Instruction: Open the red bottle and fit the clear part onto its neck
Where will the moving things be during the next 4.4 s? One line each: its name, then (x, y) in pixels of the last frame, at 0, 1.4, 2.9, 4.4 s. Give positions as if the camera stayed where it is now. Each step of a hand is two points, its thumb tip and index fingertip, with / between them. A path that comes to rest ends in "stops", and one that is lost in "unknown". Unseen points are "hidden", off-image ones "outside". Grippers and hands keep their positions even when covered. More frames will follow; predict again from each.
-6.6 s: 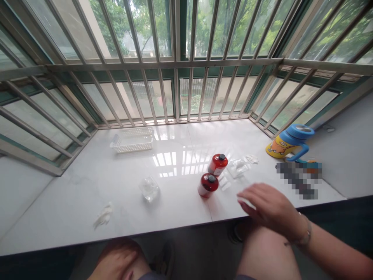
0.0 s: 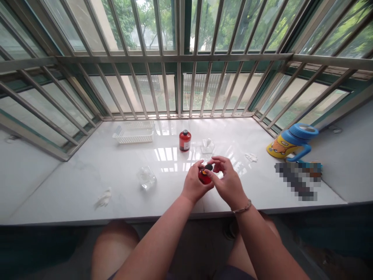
clear square bottle: (147, 180) (147, 180) (165, 186) (167, 185)
black bottle cap: (209, 167) (234, 178) stops
white pump head with tube: (145, 173) (145, 173) hidden (167, 181)
left hand: (213, 181)/(203, 161) (189, 175)/(185, 162) (165, 186)/(166, 170) (171, 189)/(167, 171)
right hand: (208, 170)/(213, 159) (228, 177)/(236, 171) (164, 185)/(168, 170) (163, 194)/(171, 169)

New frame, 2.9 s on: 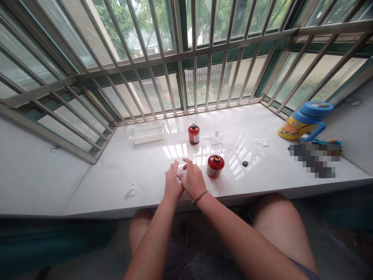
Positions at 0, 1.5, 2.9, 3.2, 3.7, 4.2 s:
left hand: (181, 176)/(179, 162) (186, 179)/(181, 164) (183, 177)/(179, 164) (181, 177)/(179, 164) (186, 178)/(179, 164) (189, 178)/(179, 164)
right hand: (180, 175)/(182, 161) (181, 182)/(185, 160) (182, 180)/(186, 160) (181, 179)/(187, 160) (181, 171)/(187, 154) (182, 169)/(189, 151)

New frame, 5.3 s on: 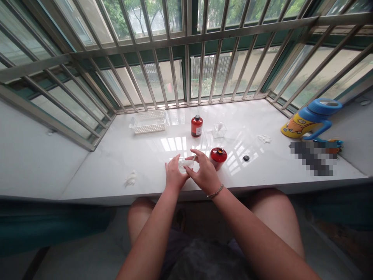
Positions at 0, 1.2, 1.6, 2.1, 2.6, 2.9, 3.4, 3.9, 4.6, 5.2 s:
clear square bottle: (185, 166) (185, 167) (184, 166) (183, 165) (183, 166) (183, 165) (183, 166) (196, 174) (237, 175) (235, 174)
white pump head with tube: (189, 163) (195, 175) (214, 176) (275, 146) (272, 141) (276, 141) (281, 143) stops
left hand: (189, 169)/(181, 155) (188, 168)/(181, 155) (190, 169)/(181, 155) (190, 168)/(180, 155) (189, 168)/(179, 155) (189, 168)/(179, 155) (188, 172)/(181, 156) (202, 184)/(195, 165) (243, 196)/(231, 156) (238, 189)/(229, 160)
right hand: (187, 166)/(191, 150) (189, 173)/(191, 158) (208, 177)/(213, 166) (268, 147)/(277, 140) (267, 141)/(271, 135) (272, 143)/(273, 138) (251, 201)/(251, 195) (229, 184)/(216, 183) (254, 171)/(228, 168) (256, 172)/(230, 162)

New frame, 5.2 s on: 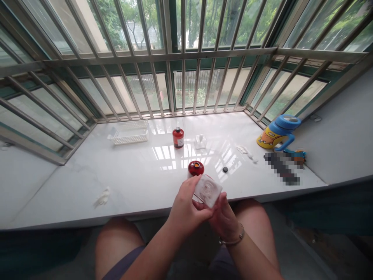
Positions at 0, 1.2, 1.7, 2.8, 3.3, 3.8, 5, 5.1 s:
red bottle with white label: (196, 170) (196, 172) (195, 179) (194, 180) stops
clear square bottle: (207, 191) (221, 168) (214, 168) stops
left hand: (210, 208)/(202, 177) (203, 180)/(194, 163) (201, 191)/(192, 170) (200, 190)/(192, 170) stops
right hand: (224, 191)/(204, 178) (227, 164)/(228, 159) (216, 167)/(221, 159) (210, 170)/(220, 158) stops

